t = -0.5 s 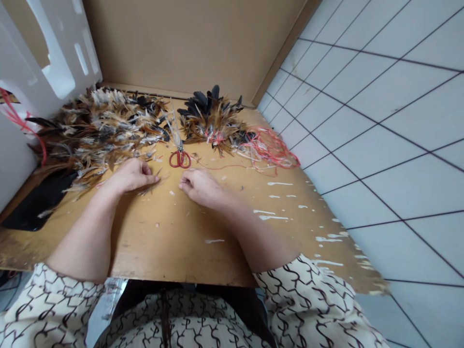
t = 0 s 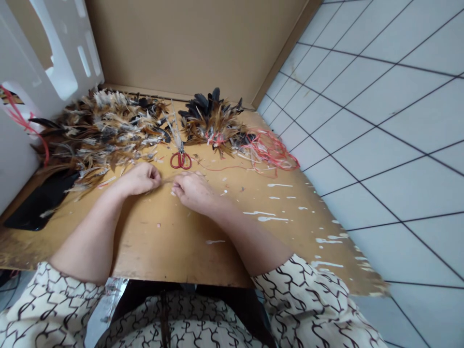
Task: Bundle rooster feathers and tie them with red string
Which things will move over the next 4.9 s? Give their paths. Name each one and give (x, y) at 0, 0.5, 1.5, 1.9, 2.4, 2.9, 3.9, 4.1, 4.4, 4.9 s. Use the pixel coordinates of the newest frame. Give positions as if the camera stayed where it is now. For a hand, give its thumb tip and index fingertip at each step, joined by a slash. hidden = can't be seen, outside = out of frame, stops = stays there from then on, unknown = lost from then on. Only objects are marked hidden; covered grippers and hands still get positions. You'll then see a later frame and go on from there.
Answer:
thin bunch of brown feathers: (167, 181) (168, 169) (171, 169) (176, 165) (183, 162) (182, 164) (186, 162) stops
left hand: (156, 186)/(155, 188) (172, 169)/(164, 165) (181, 171)/(169, 174) (178, 169)/(167, 171) (179, 166)/(173, 167) (161, 157)/(161, 139) (183, 171)/(180, 172) stops
right hand: (174, 188)/(174, 191) (159, 176)/(165, 181) (163, 180)/(166, 185) (168, 173)/(171, 178) (174, 169)/(181, 174) (170, 174)/(178, 178) (178, 166)/(184, 170) (178, 166)/(183, 170) (176, 168)/(180, 171) (178, 165)/(183, 168)

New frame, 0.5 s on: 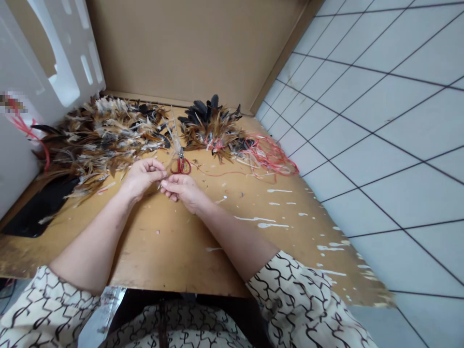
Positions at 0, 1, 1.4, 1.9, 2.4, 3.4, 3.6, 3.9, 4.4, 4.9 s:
thin bunch of brown feathers: (167, 175) (169, 174) (175, 171) (182, 168) stops
left hand: (170, 175)/(163, 170) (180, 177)/(168, 179) (177, 175)/(166, 177) (177, 171)/(172, 173) (160, 162)/(160, 145) (181, 177)/(178, 177) (181, 178)/(178, 180) (181, 179)/(178, 182) (179, 177)/(178, 181) (182, 180)/(177, 183)
right hand: (157, 182)/(164, 186) (162, 185)/(165, 191) (166, 178)/(169, 184) (173, 175)/(180, 179) (169, 180)/(177, 184) (177, 171)/(183, 175) (177, 172)/(182, 175) (175, 174)/(179, 176) (177, 171)/(182, 174) (174, 172)/(178, 177)

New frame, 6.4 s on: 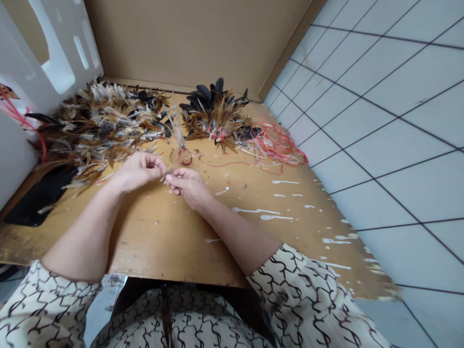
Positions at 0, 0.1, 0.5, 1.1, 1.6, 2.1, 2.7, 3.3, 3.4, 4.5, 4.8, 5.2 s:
thin bunch of brown feathers: (175, 164) (175, 164) (181, 164) (181, 161) (177, 153) (172, 152) (175, 151) (172, 147) (171, 148) (173, 148) stops
left hand: (163, 173)/(164, 175) (165, 174)/(166, 175) (175, 169)/(170, 170) (179, 172)/(173, 173) (175, 165)/(169, 168) (120, 149)/(120, 137) (134, 147)/(139, 149) (143, 162)/(155, 167) (143, 161)/(154, 167) (173, 158)/(166, 163) (170, 161)/(166, 163) (175, 159)/(170, 164)
right hand: (163, 175)/(170, 179) (162, 176)/(169, 179) (167, 170)/(175, 174) (171, 166)/(178, 169) (165, 159)/(171, 162) (159, 165)/(167, 170) (164, 161)/(170, 165) (168, 157)/(171, 162) (166, 158)/(169, 163) (167, 156)/(171, 159) stops

